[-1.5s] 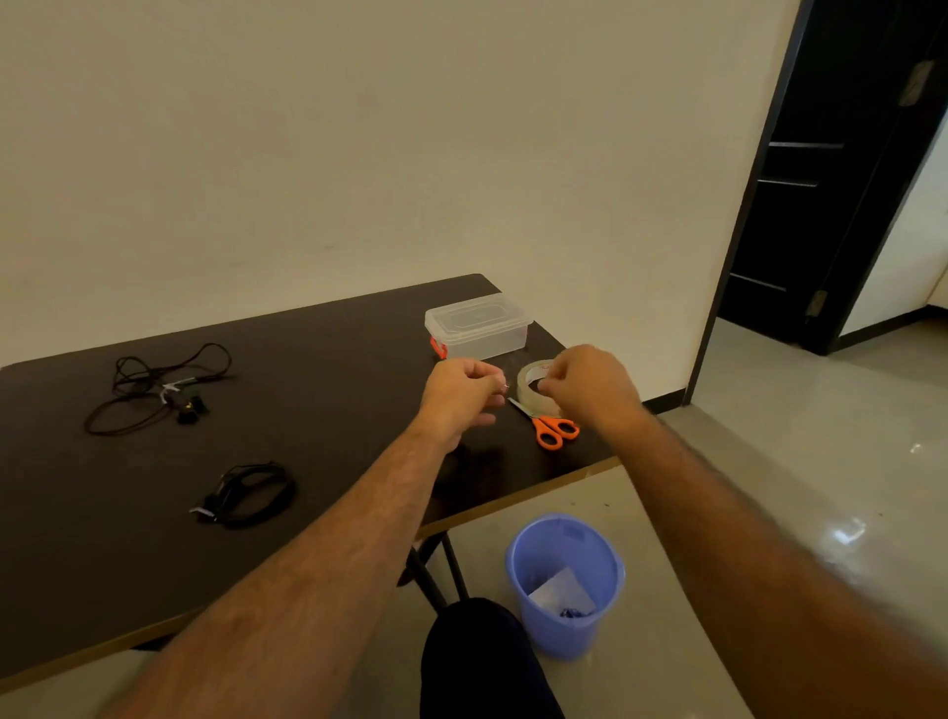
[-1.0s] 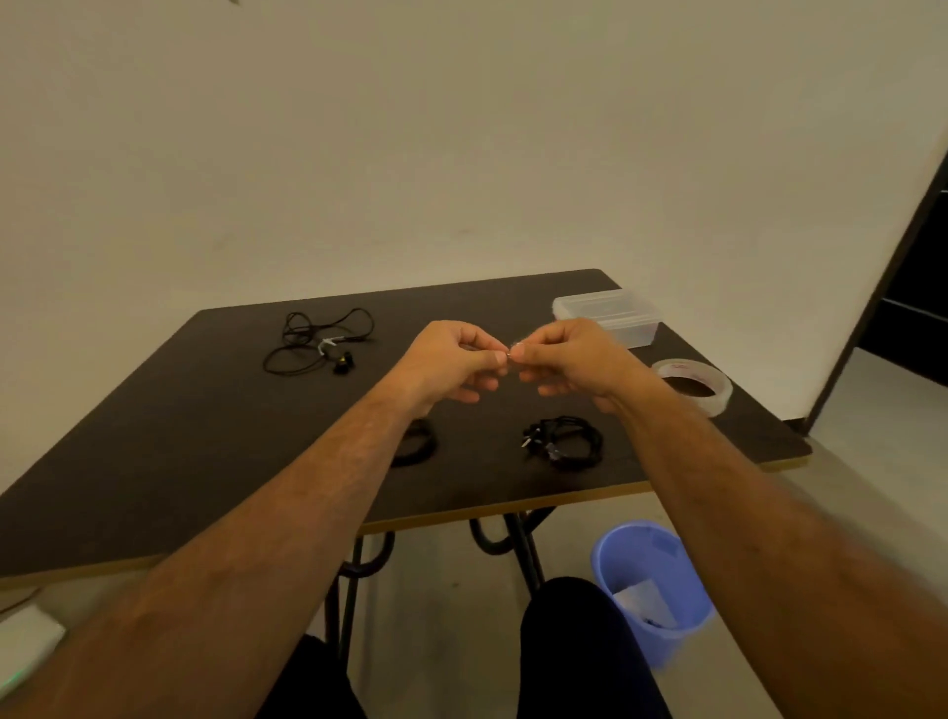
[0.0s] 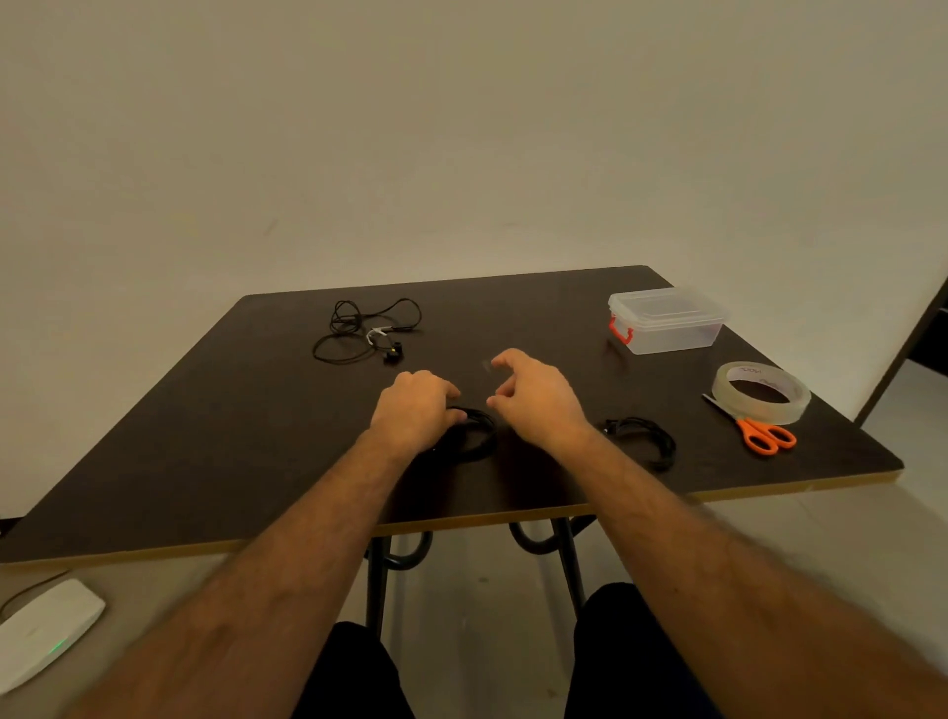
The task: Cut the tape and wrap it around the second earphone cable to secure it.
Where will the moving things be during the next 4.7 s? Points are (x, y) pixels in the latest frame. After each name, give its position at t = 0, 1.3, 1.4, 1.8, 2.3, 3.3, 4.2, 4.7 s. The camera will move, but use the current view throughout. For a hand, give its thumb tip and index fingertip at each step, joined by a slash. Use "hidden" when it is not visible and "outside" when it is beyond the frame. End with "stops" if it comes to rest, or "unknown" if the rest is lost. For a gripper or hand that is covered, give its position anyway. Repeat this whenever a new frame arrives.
small piece of clear tape: (487, 366) (446, 360) (449, 358) (460, 343) (467, 332) (538, 318) (522, 334) (531, 331)
coiled black earphone cable: (465, 434) (461, 413) (464, 412) (481, 395) (487, 395) (549, 459) (566, 509) (565, 498)
left hand: (464, 412)/(457, 391) (452, 390)/(458, 392) (454, 388)/(460, 390) (445, 366)/(449, 353) (524, 421)/(496, 393) (525, 396)/(535, 444) (454, 380)/(540, 470) (501, 420)/(539, 461)
right hand: (489, 396)/(491, 358) (456, 381)/(458, 362) (457, 378)/(459, 357) (474, 357)/(471, 334) (485, 349)/(479, 331) (533, 290)/(551, 322) (537, 303)/(538, 322) (557, 304)/(550, 322)

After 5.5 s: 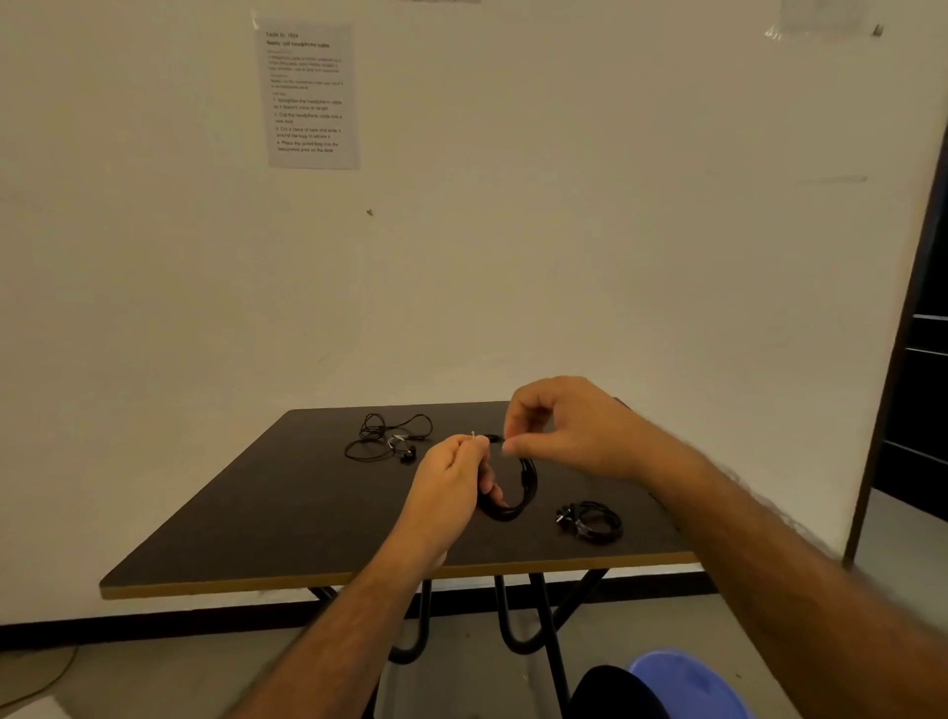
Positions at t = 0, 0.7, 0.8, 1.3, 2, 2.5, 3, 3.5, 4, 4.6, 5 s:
small piece of clear tape: (502, 442) (496, 436) (496, 438) (506, 453) (513, 444) (513, 452) (507, 459) (499, 455) (514, 457) (504, 450) (515, 462)
coiled black earphone cable: (505, 479) (508, 478) (507, 480) (511, 495) (522, 482) (515, 491) (509, 489) (511, 498) stops
left hand: (481, 437)/(493, 469) (485, 429)/(506, 458) (487, 431)/(506, 453) (502, 449)/(513, 466) (516, 447)/(510, 434) (511, 447)/(513, 457) (491, 445)/(503, 475) (491, 441)/(507, 470) (509, 450)/(520, 471) (504, 443)/(512, 471) (515, 456)/(510, 469)
right hand: (501, 443)/(508, 442) (494, 435)/(499, 433) (495, 436)/(497, 434) (513, 431)/(511, 451) (515, 447)/(502, 463) (512, 451)/(504, 446) (519, 461)/(502, 448) (497, 450)/(491, 451) (506, 454)/(500, 449) (498, 454)/(486, 448) (513, 475)/(513, 480)

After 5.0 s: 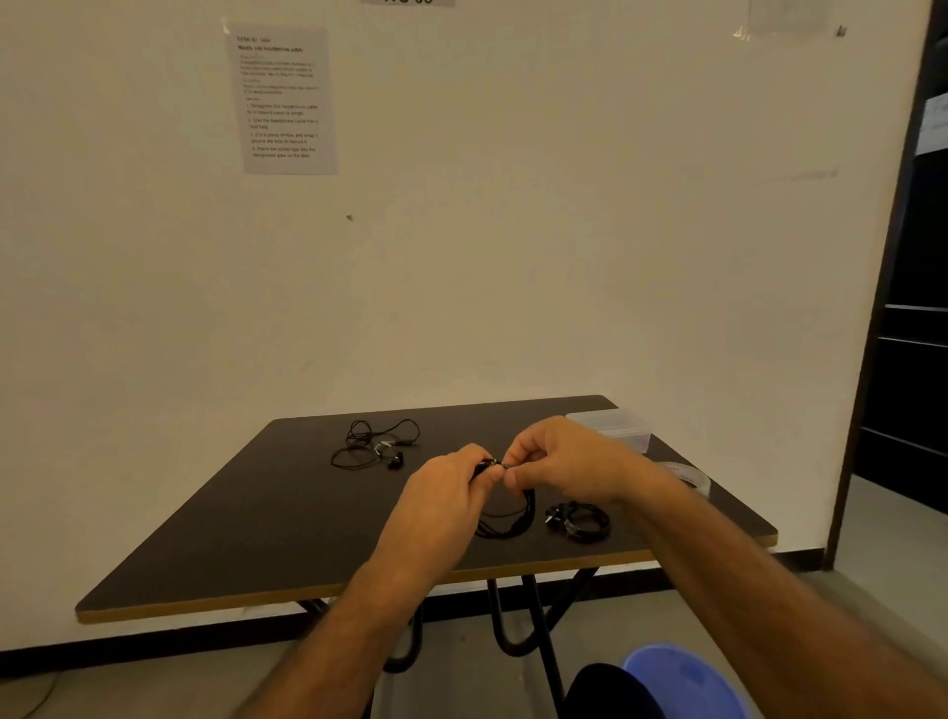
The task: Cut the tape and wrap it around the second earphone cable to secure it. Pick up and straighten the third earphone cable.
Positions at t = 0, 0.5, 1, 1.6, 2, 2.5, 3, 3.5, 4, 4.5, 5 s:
small piece of clear tape: (501, 465) (497, 462) (511, 478) (516, 485) (518, 494) hidden hidden hidden hidden hidden hidden
coiled black earphone cable: (504, 501) (501, 497) (513, 503) stops
loose black earphone cable: (373, 443) (373, 443) (373, 443) (373, 443) (373, 443) (373, 443) (373, 443) (387, 446) (399, 405) (415, 310) (437, 214)
left hand: (500, 460)/(496, 473) (490, 455)/(498, 474) (498, 477)/(507, 489) (502, 482)/(500, 487) (503, 475)/(496, 478) (421, 458)/(417, 459) (351, 441)/(347, 432) (370, 441)/(365, 432) (387, 385)/(383, 394) (414, 301)/(411, 295) (465, 176)/(474, 192)
right hand: (499, 479)/(499, 484) (498, 463)/(500, 481) (523, 482)/(520, 477) (526, 484)/(522, 484) (525, 481)/(527, 483) (452, 446)/(456, 448) (405, 434)/(407, 426) (410, 430)/(413, 424) (417, 395)/(412, 395) (449, 252)/(454, 258) (459, 167)/(460, 171)

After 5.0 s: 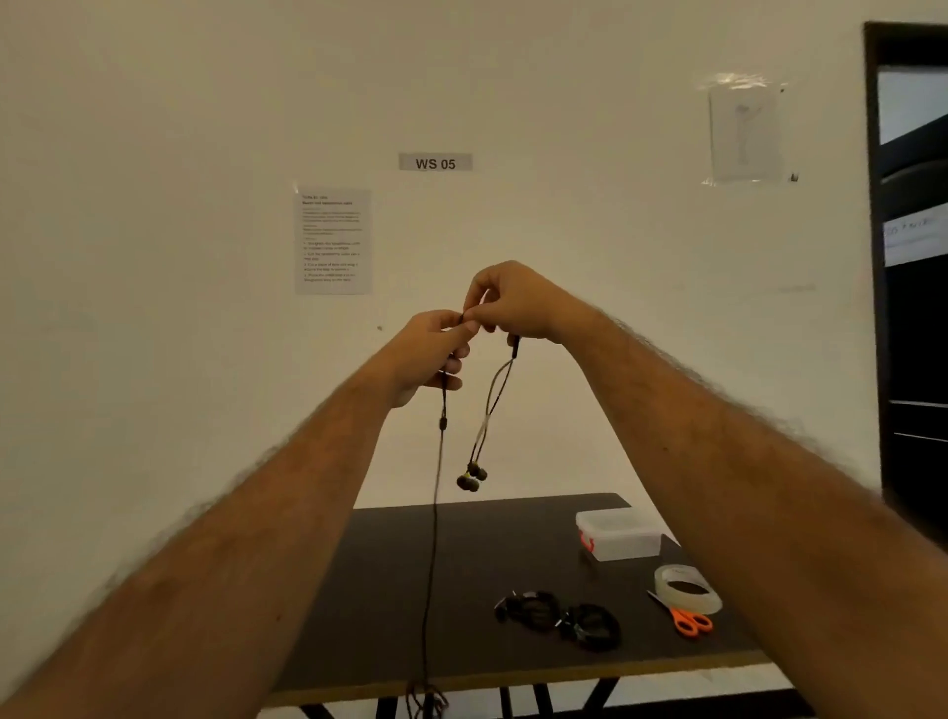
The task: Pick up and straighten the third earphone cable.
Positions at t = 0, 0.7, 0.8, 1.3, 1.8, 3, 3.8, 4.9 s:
loose black earphone cable: (452, 348) (470, 329) (483, 325) (482, 366) (467, 376) (497, 393) (495, 420) (484, 437)
left hand: (474, 322)/(481, 330) (462, 335)/(467, 361) (454, 348)/(460, 373) (474, 356)/(467, 389) (475, 364)/(461, 396) (502, 384)/(497, 418) (493, 405)/(490, 441) (476, 431)/(480, 456)
right hand: (469, 315)/(470, 317) (503, 306)/(507, 318) (520, 307)/(520, 318) (495, 360)/(503, 363) (463, 385)/(461, 376) (491, 396)/(487, 388) (496, 412)/(501, 416) (490, 433)/(493, 444)

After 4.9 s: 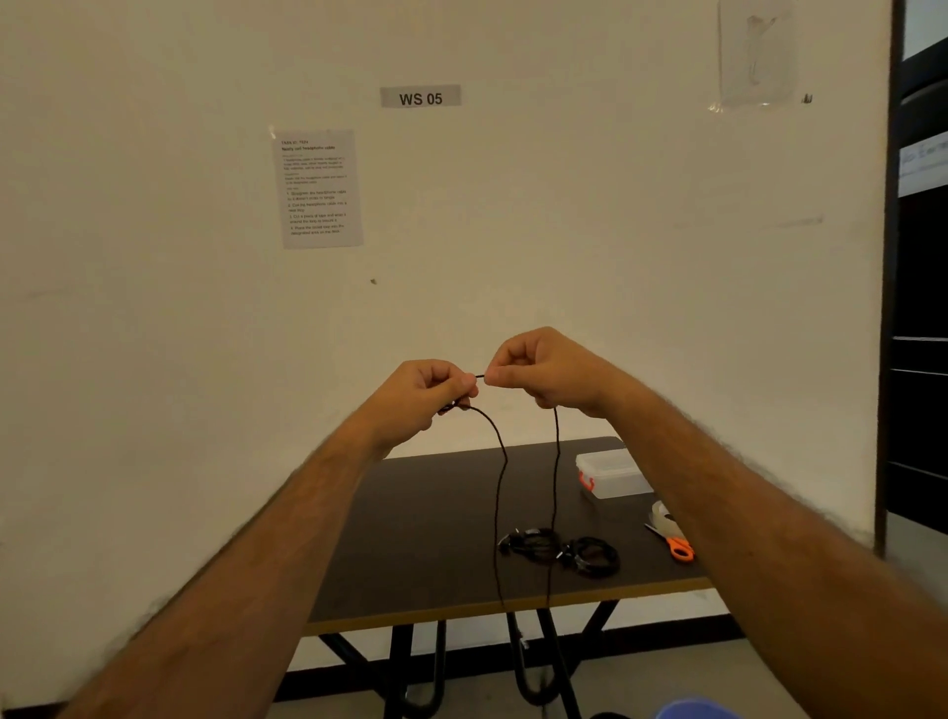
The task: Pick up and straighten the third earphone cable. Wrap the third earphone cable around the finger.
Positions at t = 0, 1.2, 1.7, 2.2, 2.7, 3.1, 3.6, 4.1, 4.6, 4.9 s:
loose black earphone cable: (480, 377) (490, 430) (480, 448) (473, 449) (485, 428) (488, 446) (508, 449) (503, 458) (509, 435) (493, 485)
left hand: (471, 371)/(476, 395) (456, 441)/(470, 442) (452, 438)/(476, 428) (451, 427)/(470, 430) (471, 422)/(486, 447) (485, 432)/(490, 460) (480, 451)/(487, 480) (467, 478)/(473, 508) (470, 478)/(476, 508) (488, 472)/(491, 506)
right hand: (485, 372)/(489, 383) (518, 421)/(516, 432) (492, 439)/(497, 454) (487, 445)/(488, 461) (497, 422)/(493, 429) (494, 445)/(488, 445) (524, 434)/(520, 431) (527, 434)/(542, 436) (532, 453)/(528, 422) (496, 489)/(497, 485)

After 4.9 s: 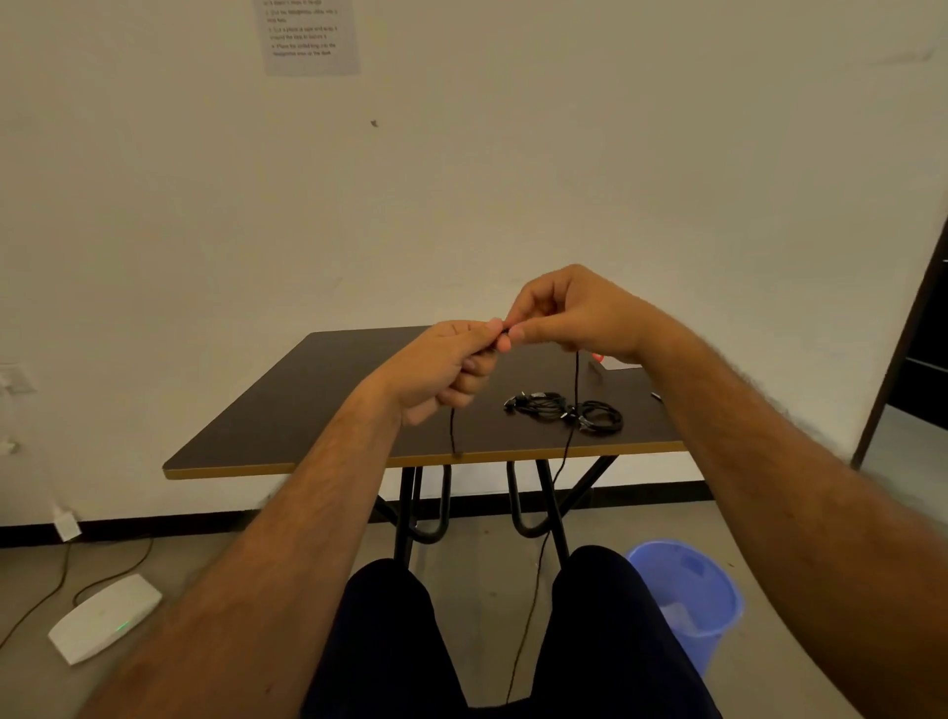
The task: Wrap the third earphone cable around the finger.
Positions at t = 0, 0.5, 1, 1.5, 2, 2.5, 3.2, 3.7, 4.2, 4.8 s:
loose black earphone cable: (505, 331) (518, 368) (495, 445) (497, 488) (460, 486) (421, 497) (457, 442) (445, 423) (447, 453) (474, 419)
left hand: (499, 317)/(502, 351) (511, 361)/(514, 393) (502, 452)/(507, 491) (505, 451)/(511, 497) (460, 418)/(487, 445) (418, 422)/(443, 441) (460, 414)/(454, 469) (445, 390)/(442, 412) (451, 385)/(458, 415) (471, 379)/(473, 442)
right hand: (508, 335)/(509, 333) (516, 372)/(499, 365) (498, 420)/(495, 427) (482, 442)/(480, 447) (461, 537)/(448, 554) (436, 506)/(427, 518) (462, 414)/(454, 418) (446, 461)/(444, 489) (445, 486)/(437, 501) (483, 411)/(476, 405)

